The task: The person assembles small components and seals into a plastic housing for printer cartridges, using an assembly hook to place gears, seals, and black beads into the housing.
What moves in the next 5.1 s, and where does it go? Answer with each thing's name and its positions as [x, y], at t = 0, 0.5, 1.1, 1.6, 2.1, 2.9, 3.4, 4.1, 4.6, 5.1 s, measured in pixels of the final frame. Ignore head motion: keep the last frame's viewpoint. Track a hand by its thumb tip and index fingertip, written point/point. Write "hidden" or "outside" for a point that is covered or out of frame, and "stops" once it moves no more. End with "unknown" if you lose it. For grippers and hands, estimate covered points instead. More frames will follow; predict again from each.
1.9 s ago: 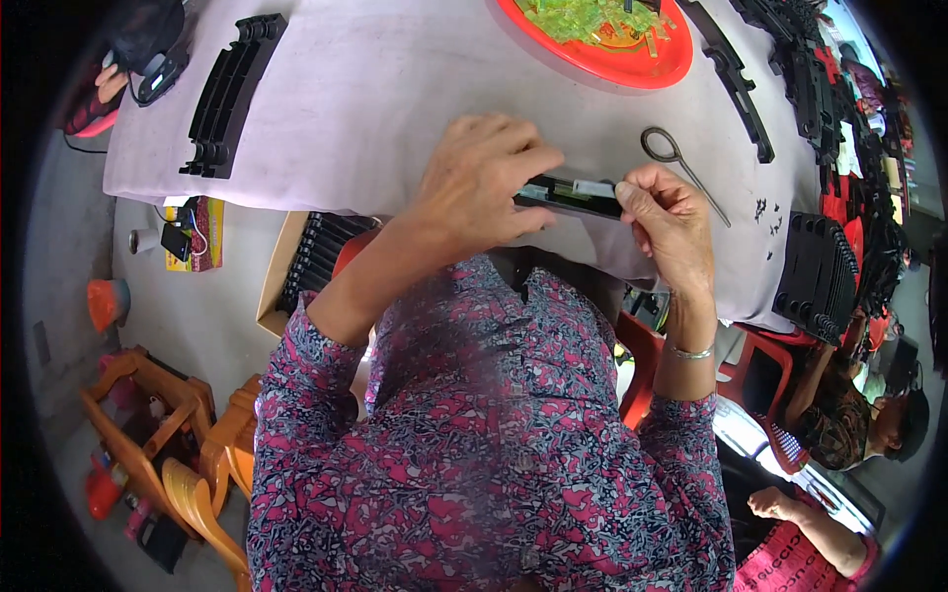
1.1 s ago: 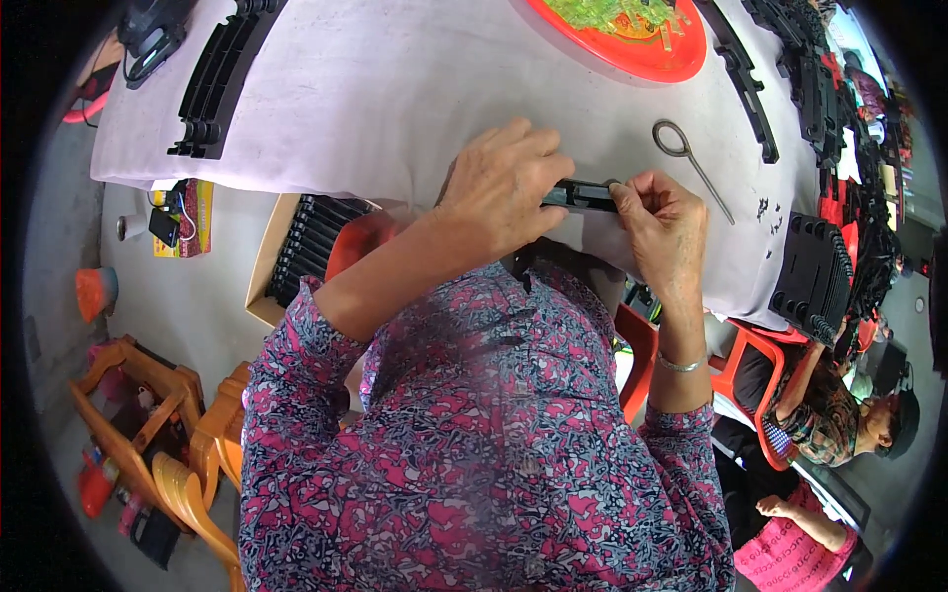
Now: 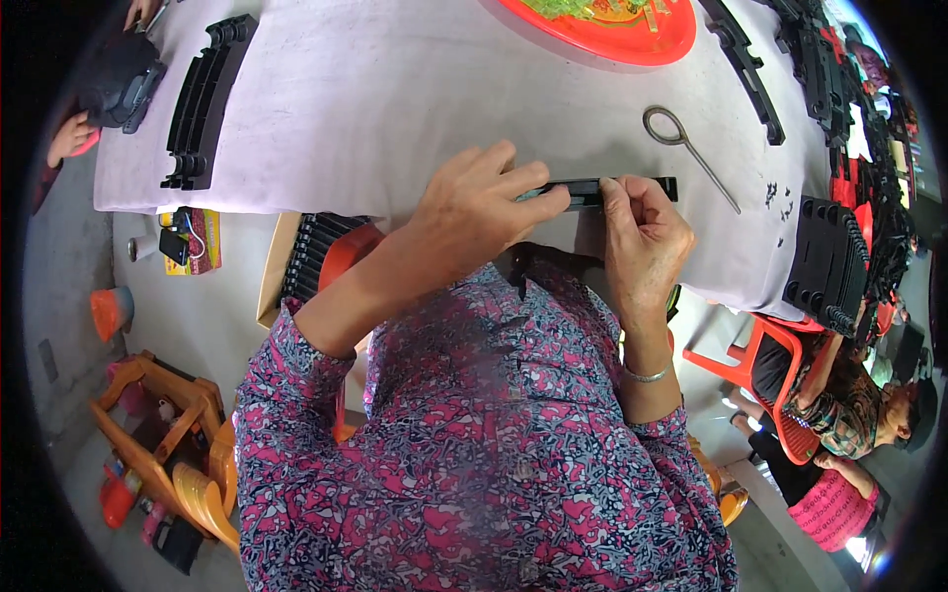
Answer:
left hand: [532, 216]/[552, 198] [527, 213]/[554, 198] [530, 220]/[546, 197] [534, 220]/[548, 197] [536, 222]/[549, 196] [567, 224]/[570, 208] [541, 202]/[551, 191] [537, 215]/[550, 167] [540, 218]/[550, 175] [542, 217]/[546, 176]
right hand: [608, 182]/[610, 192] [602, 201]/[618, 187] [589, 211]/[612, 183] [596, 197]/[616, 178] [598, 184]/[612, 177] [571, 235]/[585, 211] [589, 212]/[614, 168] [629, 184]/[627, 191] [608, 172]/[608, 184] [611, 171]/[610, 181]

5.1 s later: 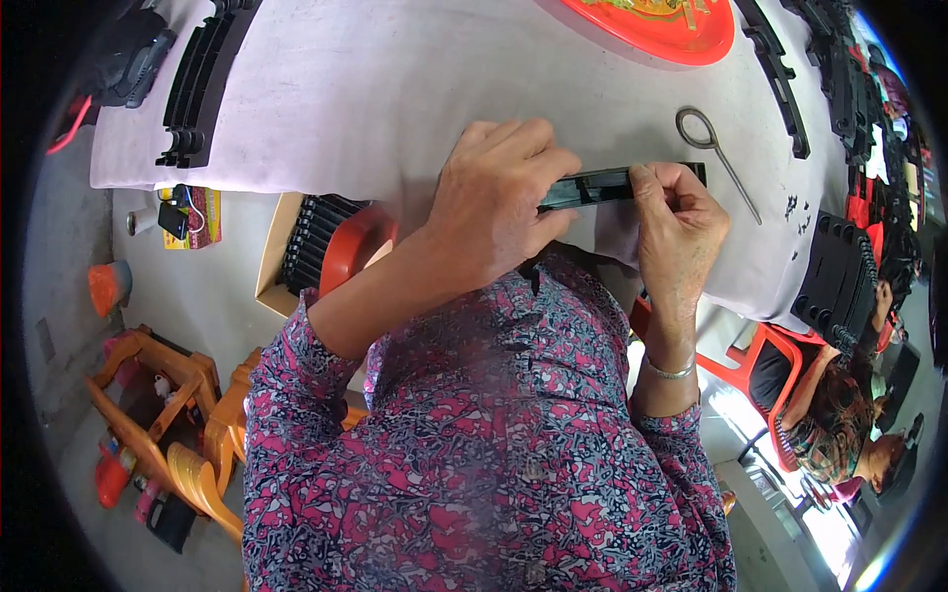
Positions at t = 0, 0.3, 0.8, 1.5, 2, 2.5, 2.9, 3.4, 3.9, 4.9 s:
black plastic cartridge housing: [584, 188] [583, 189] [581, 186] [593, 183] [590, 185] [588, 181] [586, 180] [586, 180] [585, 185] [562, 185]
left hand: [563, 212]/[572, 170] [560, 214]/[568, 172] [563, 212]/[567, 169] [544, 212]/[573, 191] [539, 211]/[576, 194] [541, 206]/[578, 193] [542, 209]/[578, 196] [542, 209]/[573, 194] [533, 228]/[571, 202] [506, 200]/[532, 187]
right hand: [638, 170]/[636, 180] [638, 170]/[637, 180] [636, 166]/[640, 177] [633, 166]/[633, 177] [628, 169]/[631, 171] [595, 210]/[604, 191] [584, 217]/[597, 192] [588, 216]/[595, 193] [598, 225]/[605, 203] [668, 197]/[675, 185]

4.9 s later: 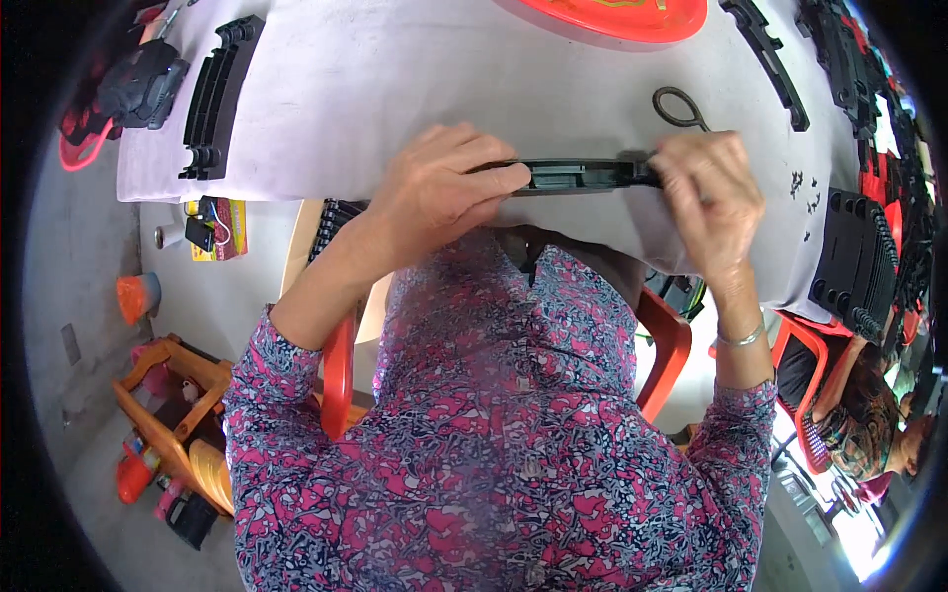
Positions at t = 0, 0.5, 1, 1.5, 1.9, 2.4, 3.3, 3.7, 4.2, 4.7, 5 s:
metal hook with loop handle: [705, 130] [706, 131] [700, 141] [789, 139] [708, 141] [671, 141] [707, 139] [709, 137] [703, 141] [698, 142] [695, 143]
left hand: [494, 194]/[515, 179] [539, 191]/[561, 173] [540, 192]/[565, 173] [545, 191]/[570, 170] [552, 195]/[573, 171] [555, 197]/[573, 173] [555, 189]/[576, 168] [549, 191]/[571, 170] stops
right hand: [652, 177]/[657, 164] [692, 125]/[702, 102] [693, 130]/[696, 92] [802, 118]/[797, 114] [702, 79]/[713, 149] [646, 79]/[652, 139] [742, 96]/[706, 116] [834, 145]/[729, 134] [842, 160]/[722, 148] [838, 162]/[721, 150] [833, 170]/[718, 153]

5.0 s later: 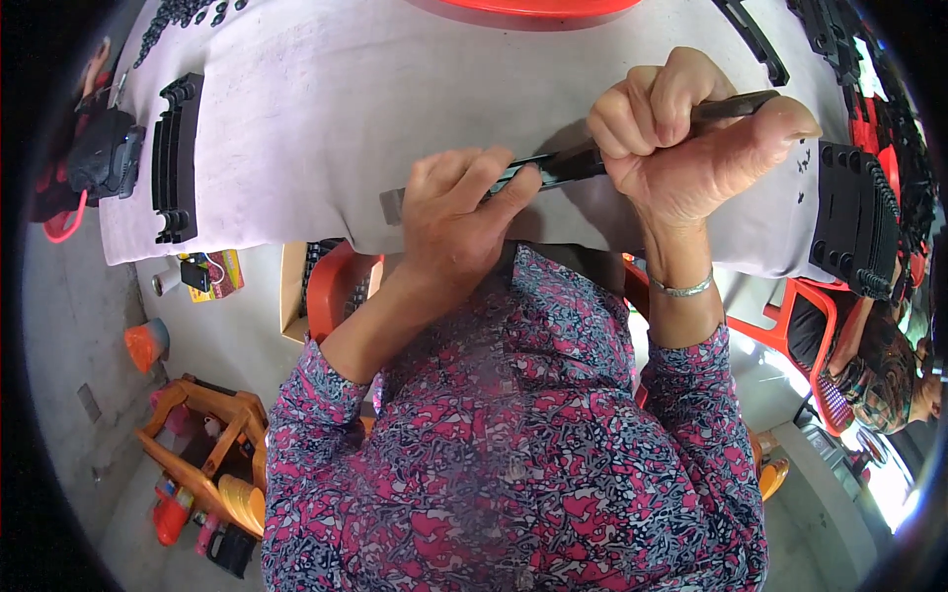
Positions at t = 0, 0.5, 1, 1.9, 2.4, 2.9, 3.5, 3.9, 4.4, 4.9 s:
black plastic cartridge housing: [504, 176] [503, 175] [517, 169] [530, 165] [531, 178] [512, 167] [509, 175] [511, 172] [514, 167] [507, 176]
metal hook with loop handle: [652, 126] [642, 114] [758, 135] [772, 194] [739, 166] [690, 112] [660, 113] [651, 102] [651, 84] [701, 146]
left hand: [508, 197]/[532, 174] [507, 195]/[531, 171] [515, 186]/[527, 144] [521, 215]/[514, 135] [495, 214]/[519, 110] [506, 210]/[520, 175] [500, 205]/[525, 179] [505, 206]/[523, 182] [504, 197]/[525, 176] [488, 211]/[490, 161]
right hand: [821, 135]/[683, 131] [794, 105]/[666, 116] [899, 183]/[805, 153] [893, 231]/[808, 212] [887, 173]/[784, 178] [841, 108]/[725, 116] [815, 97]/[691, 121] [795, 70]/[682, 99] [773, 36]/[677, 71] [664, 92]/[670, 127]

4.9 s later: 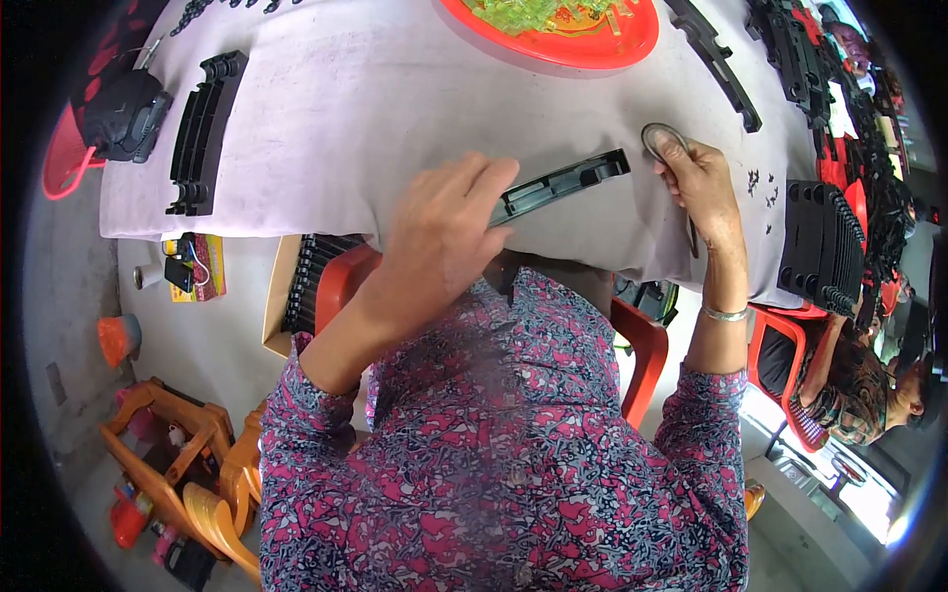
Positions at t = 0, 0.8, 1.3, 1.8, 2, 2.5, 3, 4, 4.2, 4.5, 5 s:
black plastic cartridge housing: [524, 197] [515, 202] [515, 202] [506, 208] [501, 206] [477, 200] [241, 123] [227, 132] stops
black plastic cartridge housing: [727, 78] [727, 78] [727, 78] [727, 78] [727, 78] [727, 78] [727, 78] [727, 78] [727, 78] [718, 67] [582, 144]
left hand: [503, 227]/[513, 182] [497, 225]/[497, 193] [501, 221]/[501, 187] [490, 225]/[491, 197] [491, 222]/[489, 196] [485, 216]/[482, 184] [255, 152]/[225, 142] [317, 146]/[296, 105] [383, 161]/[375, 125] [424, 173]/[418, 145] [421, 172]/[416, 150]
right hand: [654, 137]/[657, 168] [545, 219]/[571, 190] [551, 229]/[577, 196] [507, 233]/[515, 218] [507, 232]/[517, 218] [511, 237]/[512, 219] [532, 207]/[533, 198] [662, 113]/[658, 112] [727, 96]/[745, 91] [717, 92]/[730, 91] [615, 160]/[609, 170]

